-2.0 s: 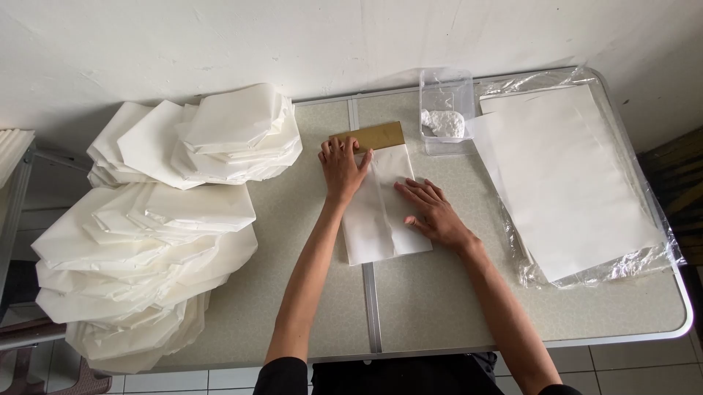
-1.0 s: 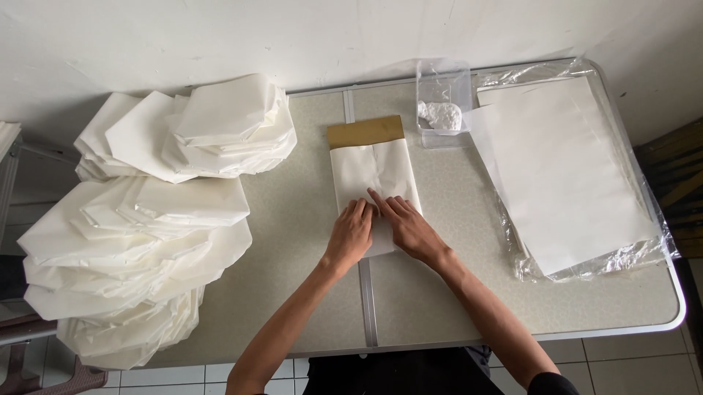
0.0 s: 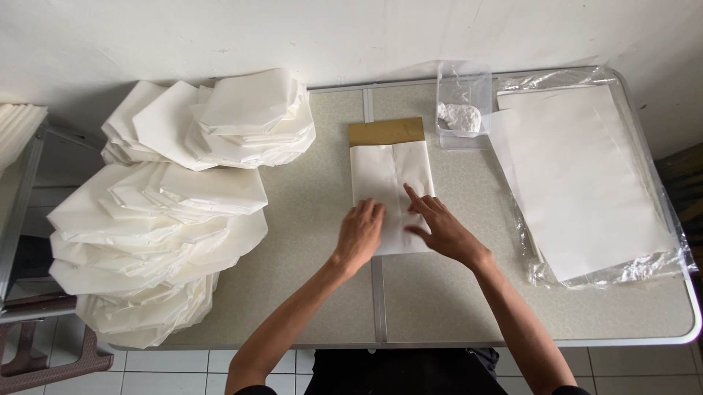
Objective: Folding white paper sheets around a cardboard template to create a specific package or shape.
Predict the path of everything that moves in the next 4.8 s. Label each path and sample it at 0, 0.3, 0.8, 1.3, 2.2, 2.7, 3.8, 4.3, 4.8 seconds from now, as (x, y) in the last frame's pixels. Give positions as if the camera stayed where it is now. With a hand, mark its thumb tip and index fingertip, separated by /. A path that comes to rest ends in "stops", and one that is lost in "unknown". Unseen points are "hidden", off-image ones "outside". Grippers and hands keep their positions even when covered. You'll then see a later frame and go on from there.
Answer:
left hand: (378, 220)/(380, 214) (382, 221)/(387, 213) (395, 266)/(374, 220) (390, 247)/(376, 216) (402, 219)/(399, 196) (400, 210)/(403, 212) (377, 208)/(370, 207) (375, 207)/(370, 203) (387, 202)/(376, 155)
right hand: (407, 235)/(404, 188) (416, 217)/(393, 185) (412, 260)/(412, 195) (423, 244)/(406, 193) (418, 224)/(410, 176) (417, 221)/(412, 178) (415, 229)/(418, 173) (425, 209)/(424, 184) (422, 205)/(428, 175)

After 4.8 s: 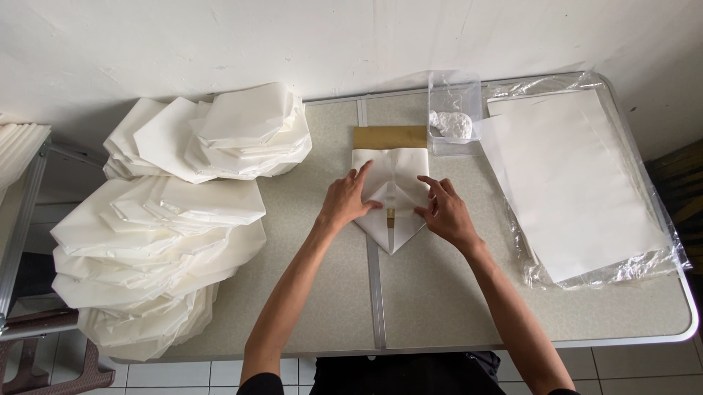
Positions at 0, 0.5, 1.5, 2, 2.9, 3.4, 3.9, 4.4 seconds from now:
gold cardboard template: (390, 137) (382, 139) (374, 140) (376, 140) (371, 138) stops
left hand: (383, 208)/(370, 163) (385, 211)/(373, 155) (384, 209)/(392, 188) (384, 210)/(391, 190) (390, 212)/(388, 143) (383, 170)/(372, 137) (370, 196)/(384, 138) (383, 201)/(382, 141)
right hand: (418, 211)/(422, 180) (398, 189)/(424, 161) (410, 198)/(425, 162) (406, 226)/(430, 181) (373, 236)/(398, 177) (371, 196)/(402, 145) (374, 191)/(403, 138) (388, 250)/(399, 183)

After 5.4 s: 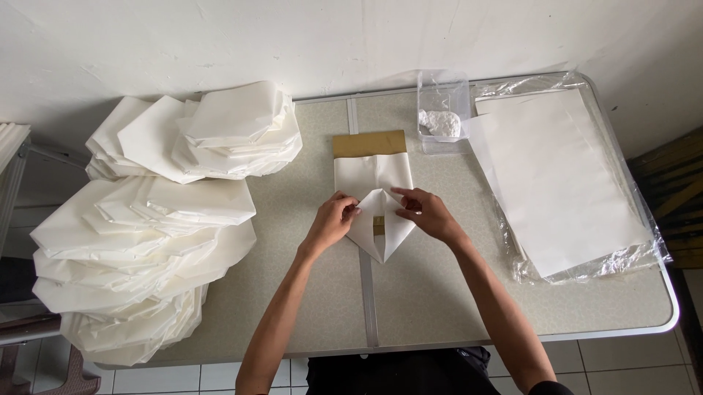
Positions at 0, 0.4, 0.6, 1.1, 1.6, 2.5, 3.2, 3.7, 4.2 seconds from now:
left hand: (361, 211)/(360, 207) (359, 208)/(360, 200) (359, 208)/(361, 202) (360, 207)/(365, 201) (364, 198)/(368, 194) (375, 198)/(374, 200) (377, 203)/(379, 206) (373, 195)/(372, 196) (364, 204)/(368, 199)
right hand: (397, 216)/(394, 190) (389, 209)/(395, 201) (393, 208)/(394, 201) (394, 206)/(393, 199) (389, 202)/(393, 195) (385, 197)/(390, 188) (387, 199)/(386, 190) (392, 216)/(394, 201) (395, 208)/(396, 200)

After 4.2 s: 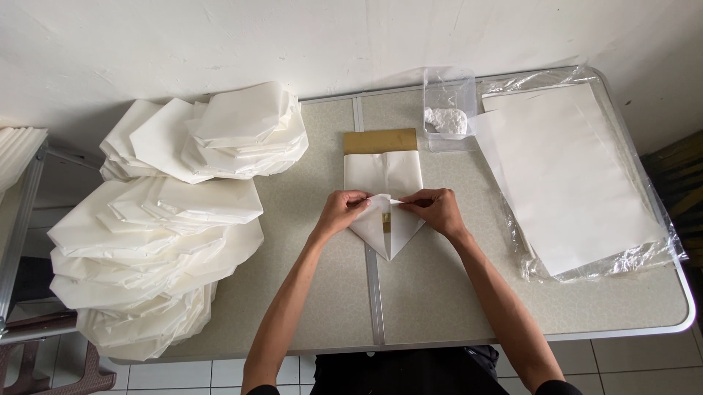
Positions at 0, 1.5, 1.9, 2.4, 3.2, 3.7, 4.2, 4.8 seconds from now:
white folded paper bag: (384, 199) (382, 197) (383, 196) (382, 191) (383, 189) (381, 185) (381, 178) (381, 175)
gold cardboard template: (380, 140) (368, 142) (369, 142) (371, 136) (371, 137) (368, 131) (371, 121) (370, 123)
left hand: (370, 203)/(374, 197) (370, 212)/(379, 199) (375, 211)/(383, 197) (379, 207)/(387, 199) (388, 215)/(383, 202) (390, 217)/(387, 200) (395, 223)/(382, 194) (399, 236)/(395, 234)

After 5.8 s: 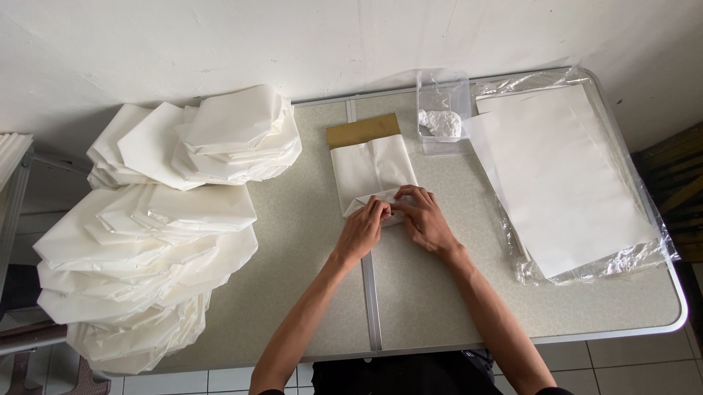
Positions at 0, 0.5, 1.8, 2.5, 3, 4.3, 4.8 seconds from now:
left hand: (386, 216)/(386, 215) (377, 233)/(379, 231) (378, 213)/(372, 218) (380, 215)/(367, 195) (374, 215)/(373, 212) (373, 226)/(377, 221) (376, 215)/(348, 197)
right hand: (406, 217)/(391, 211) (390, 223)/(386, 206) (386, 215)/(387, 211) (385, 211)/(387, 207) (390, 213)/(397, 203) (394, 224)/(392, 216) (410, 202)/(418, 183)

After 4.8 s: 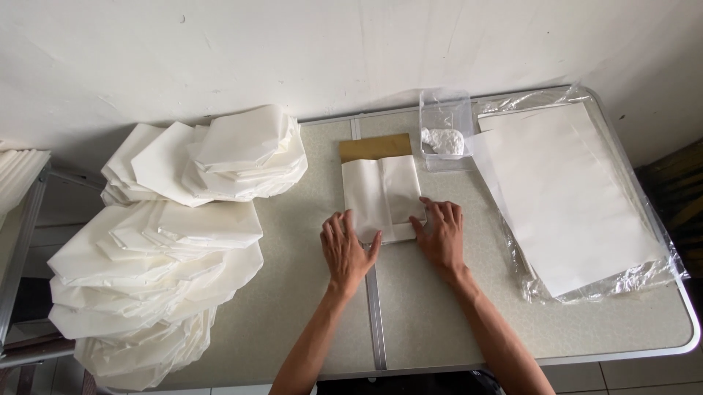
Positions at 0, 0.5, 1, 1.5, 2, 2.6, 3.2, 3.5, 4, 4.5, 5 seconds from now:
white folded paper bag: (383, 200) (364, 201) (381, 187) (392, 200) (386, 209) (381, 209) (433, 207) (470, 179) (438, 156) (299, 89) (241, 137)
gold cardboard template: (375, 147) (343, 153) (373, 122) (350, 158) (323, 202) (313, 204) (333, 226) (339, 232) (394, 241) (397, 251) (405, 250)
left hand: (380, 232)/(353, 215) (383, 236)/(321, 198) (354, 222)/(350, 211) (345, 218)/(346, 206) (318, 221)/(314, 217) (302, 221)/(308, 212) (274, 209)/(286, 209) (287, 207)/(306, 207) (337, 225)/(344, 220) (354, 208)/(379, 212) (361, 222)/(377, 218)
right hand: (414, 219)/(422, 200) (403, 225)/(408, 201) (418, 218)/(423, 190) (451, 199)/(442, 183) (433, 209)/(431, 190) (423, 213)/(417, 205) (477, 192)/(474, 184) (514, 194)/(513, 188) (473, 196)/(472, 181) (323, 143)/(307, 128) (236, 177)/(222, 157)

